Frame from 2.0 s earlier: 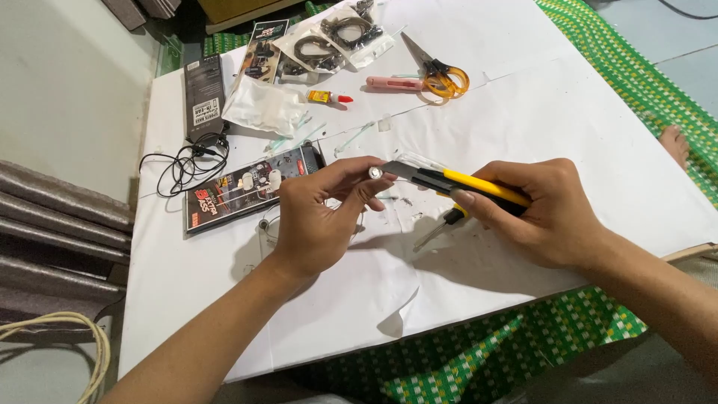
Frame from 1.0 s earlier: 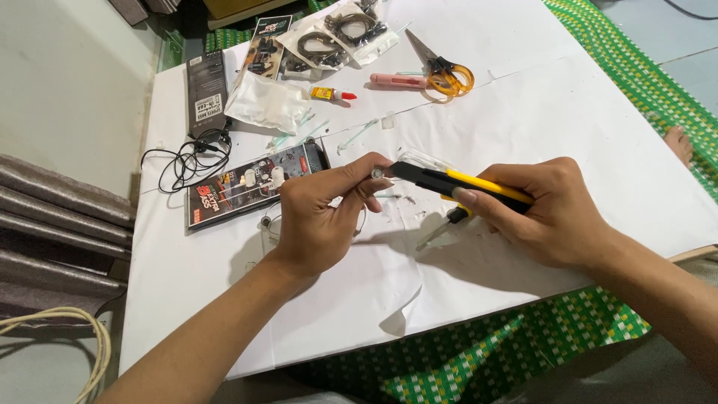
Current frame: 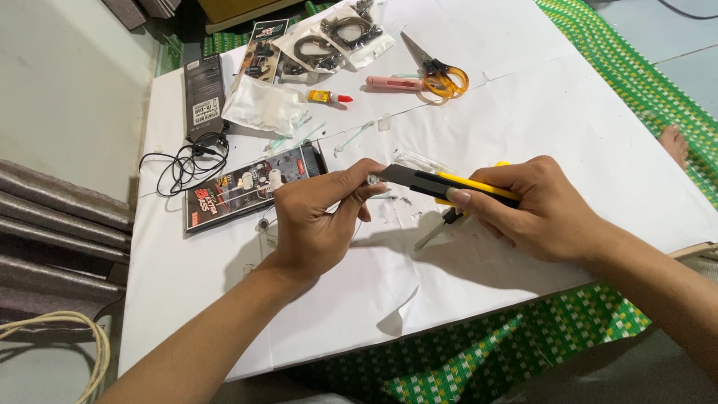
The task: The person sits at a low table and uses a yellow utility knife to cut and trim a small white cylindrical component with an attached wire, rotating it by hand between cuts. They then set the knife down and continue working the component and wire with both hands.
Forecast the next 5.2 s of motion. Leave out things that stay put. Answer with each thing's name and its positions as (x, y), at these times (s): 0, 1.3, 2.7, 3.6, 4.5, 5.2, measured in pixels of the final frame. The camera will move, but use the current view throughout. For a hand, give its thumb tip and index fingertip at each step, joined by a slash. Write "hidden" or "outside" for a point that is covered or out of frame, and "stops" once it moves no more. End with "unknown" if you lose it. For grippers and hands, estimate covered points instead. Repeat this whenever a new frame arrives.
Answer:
small white earbud piece with wire: (372, 180) (372, 175) (371, 175) (372, 177) (371, 184) (366, 193)
left hand: (379, 184)/(383, 163) (371, 185)/(387, 165) (370, 186)/(388, 159) (372, 187)/(390, 164) (369, 185)/(387, 203) (398, 227)/(379, 221)
right hand: (459, 202)/(457, 217) (458, 202)/(458, 215) (457, 201)/(457, 211) (460, 200)/(461, 216) (458, 202)/(459, 220) (456, 206)/(466, 230)

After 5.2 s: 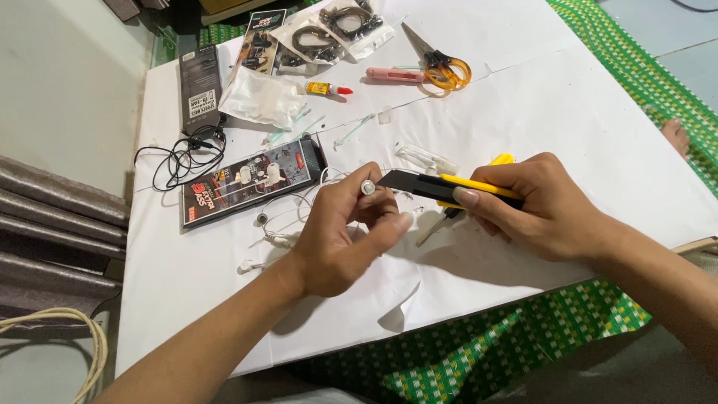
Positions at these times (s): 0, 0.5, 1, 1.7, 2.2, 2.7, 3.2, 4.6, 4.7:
yellow and black utility knife: (454, 191) (453, 193) (442, 193) (438, 195) (439, 195) (439, 197) (440, 195) (445, 194) (447, 193)
small white earbud piece with wire: (368, 187) (368, 192) (358, 193) (355, 198) (355, 200) (355, 195) (354, 198) (342, 176) (345, 169)
left hand: (401, 223)/(381, 216) (411, 203)/(389, 218) (399, 199)/(377, 220) (401, 206)/(360, 222) (401, 208)/(361, 218) (404, 209)/(364, 214) (403, 206)/(361, 220) (335, 173)/(350, 200) (339, 162)/(358, 189)
right hand: (460, 201)/(470, 225) (457, 203)/(469, 226) (451, 205)/(456, 218) (444, 209)/(447, 222) (448, 210)/(451, 227) (447, 210)/(454, 229) (447, 207)/(451, 227) (452, 204)/(457, 222) (453, 204)/(456, 221)

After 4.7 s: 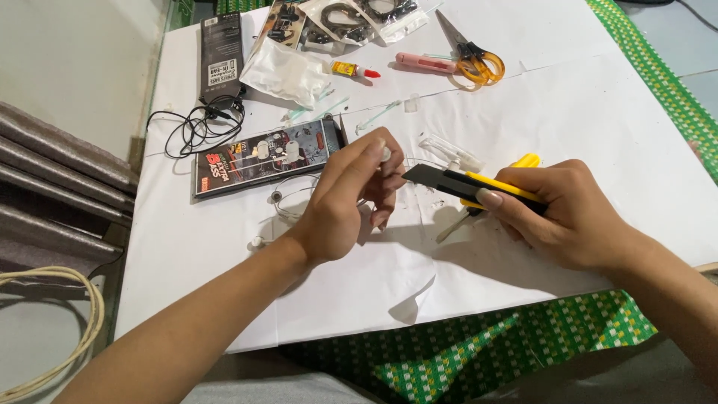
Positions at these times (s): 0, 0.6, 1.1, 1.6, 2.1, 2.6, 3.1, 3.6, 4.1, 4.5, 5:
yellow and black utility knife: (478, 190) (493, 164) (493, 167) (489, 179) (487, 186) (488, 188) (488, 189) (488, 185) (488, 189) (483, 192) (478, 192)
small white earbud piece with wire: (385, 154) (412, 157) (419, 170) (416, 168) (413, 172) (414, 176) (416, 177) (417, 173) (426, 178) (422, 180) (418, 179)
left hand: (381, 145)/(394, 176) (409, 166)/(427, 133) (425, 183)/(435, 166) (420, 178)/(434, 150) (418, 179)/(429, 157) (407, 180)/(424, 161) (410, 179)/(425, 163) (418, 174)/(426, 157) (437, 192)/(437, 168) (431, 193)/(431, 167) (419, 188)/(425, 173)
right hand: (484, 201)/(484, 219) (499, 176)/(502, 210) (499, 182)/(499, 207) (497, 193)/(487, 215) (494, 199)/(488, 225) (493, 205)/(484, 226) (495, 203)/(488, 230) (494, 199)/(504, 236) (496, 204)/(490, 227) (491, 206)/(492, 229) (486, 208)/(483, 234)

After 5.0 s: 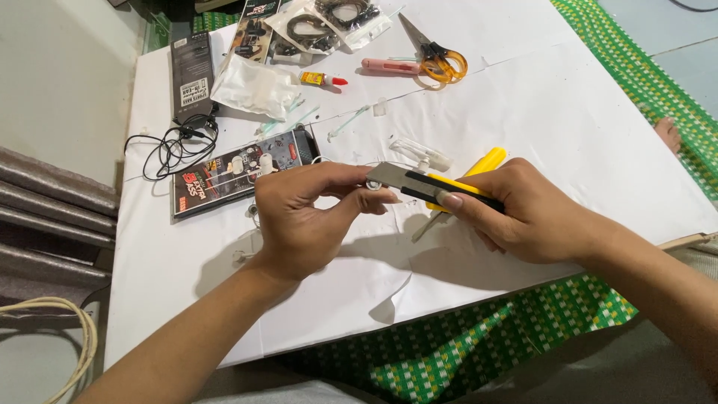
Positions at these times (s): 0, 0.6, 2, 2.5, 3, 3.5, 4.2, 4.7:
small white earbud piece with wire: (374, 184) (371, 178) (376, 182) (379, 174) (381, 167) (382, 173) stops
left hand: (376, 192)/(378, 177) (381, 183)/(371, 170) (395, 194)/(390, 170) (394, 187)/(391, 152) (381, 177)/(387, 157) (377, 184)/(385, 157) (361, 185)/(378, 161) (371, 175)/(376, 161)
right hand: (448, 205)/(450, 231) (442, 203)/(463, 243) (443, 206)/(457, 241) (439, 198)/(445, 230) (445, 194)/(464, 234) (444, 198)/(468, 238) stops

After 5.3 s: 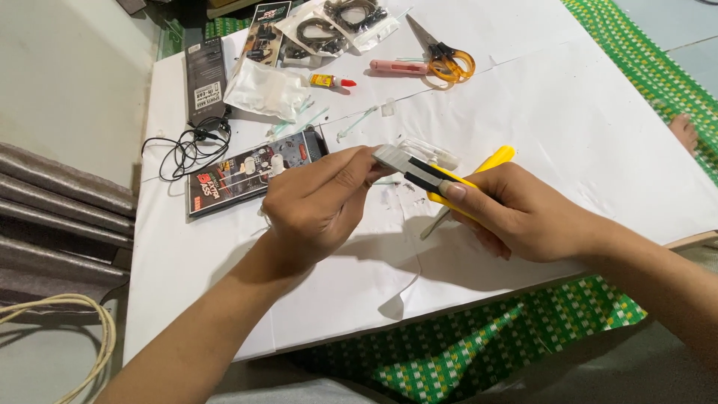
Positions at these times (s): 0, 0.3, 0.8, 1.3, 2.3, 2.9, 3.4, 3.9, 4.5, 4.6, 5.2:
yellow and black utility knife: (441, 183) (454, 167) (458, 152) (456, 153) (485, 173) (476, 169) (487, 157) (482, 163) (464, 279) (479, 253) (486, 153)
small white earbud piece with wire: (379, 165) (384, 163) (399, 180) (383, 182) (405, 192) (393, 178) (384, 173) (393, 179) (389, 180) (390, 179) (377, 170)
left hand: (378, 166)/(379, 150) (379, 167)/(379, 152) (400, 189)/(396, 175) (394, 185)/(382, 190) (397, 212)/(406, 198) (397, 192)/(397, 164) (391, 187)/(389, 170) (391, 193)/(398, 174) (383, 194)/(391, 178) (384, 192)/(392, 174) (385, 187)/(380, 161)
right hand: (448, 194)/(475, 237) (466, 173)/(475, 226) (449, 184)/(448, 192) (449, 187)/(454, 198) (488, 193)/(497, 186) (482, 189)/(485, 178) (489, 178)/(490, 174) (482, 184)/(480, 182) (461, 290)/(469, 294) (482, 273)/(477, 271) (493, 177)/(497, 179)

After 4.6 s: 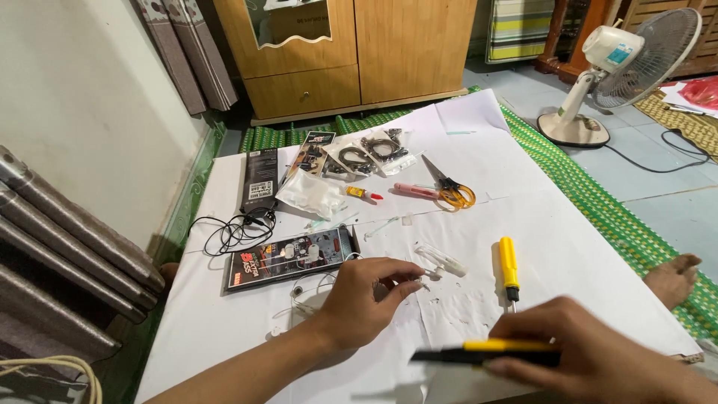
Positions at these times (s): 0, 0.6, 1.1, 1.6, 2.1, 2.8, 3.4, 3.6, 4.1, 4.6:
yellow and black utility knife: (491, 353) (495, 270) (477, 280) (477, 284) (474, 287) (480, 277) (481, 282) (482, 284) (486, 291) (491, 295)
small white earbud piece with wire: (423, 278) (415, 271) (412, 264) (412, 272) (411, 275) (412, 264) (425, 291) (426, 300) (425, 305) (418, 296)
left hand: (417, 288)/(424, 275) (420, 284)/(417, 264) (410, 276)/(415, 255) (414, 283)/(411, 246) (415, 286)/(408, 240) (409, 275)/(412, 259) (424, 302)/(422, 293) (424, 310)/(426, 298) (422, 315)/(430, 302) (410, 306)/(423, 293)
right hand: (495, 373)/(490, 371) (501, 289)/(504, 291) (480, 299)/(478, 299) (482, 300)/(479, 295) (477, 304)/(474, 291) (482, 292)/(481, 284) (484, 295)/(483, 286) (486, 297)/(487, 286) (488, 303)/(493, 287) (494, 308)/(495, 291)

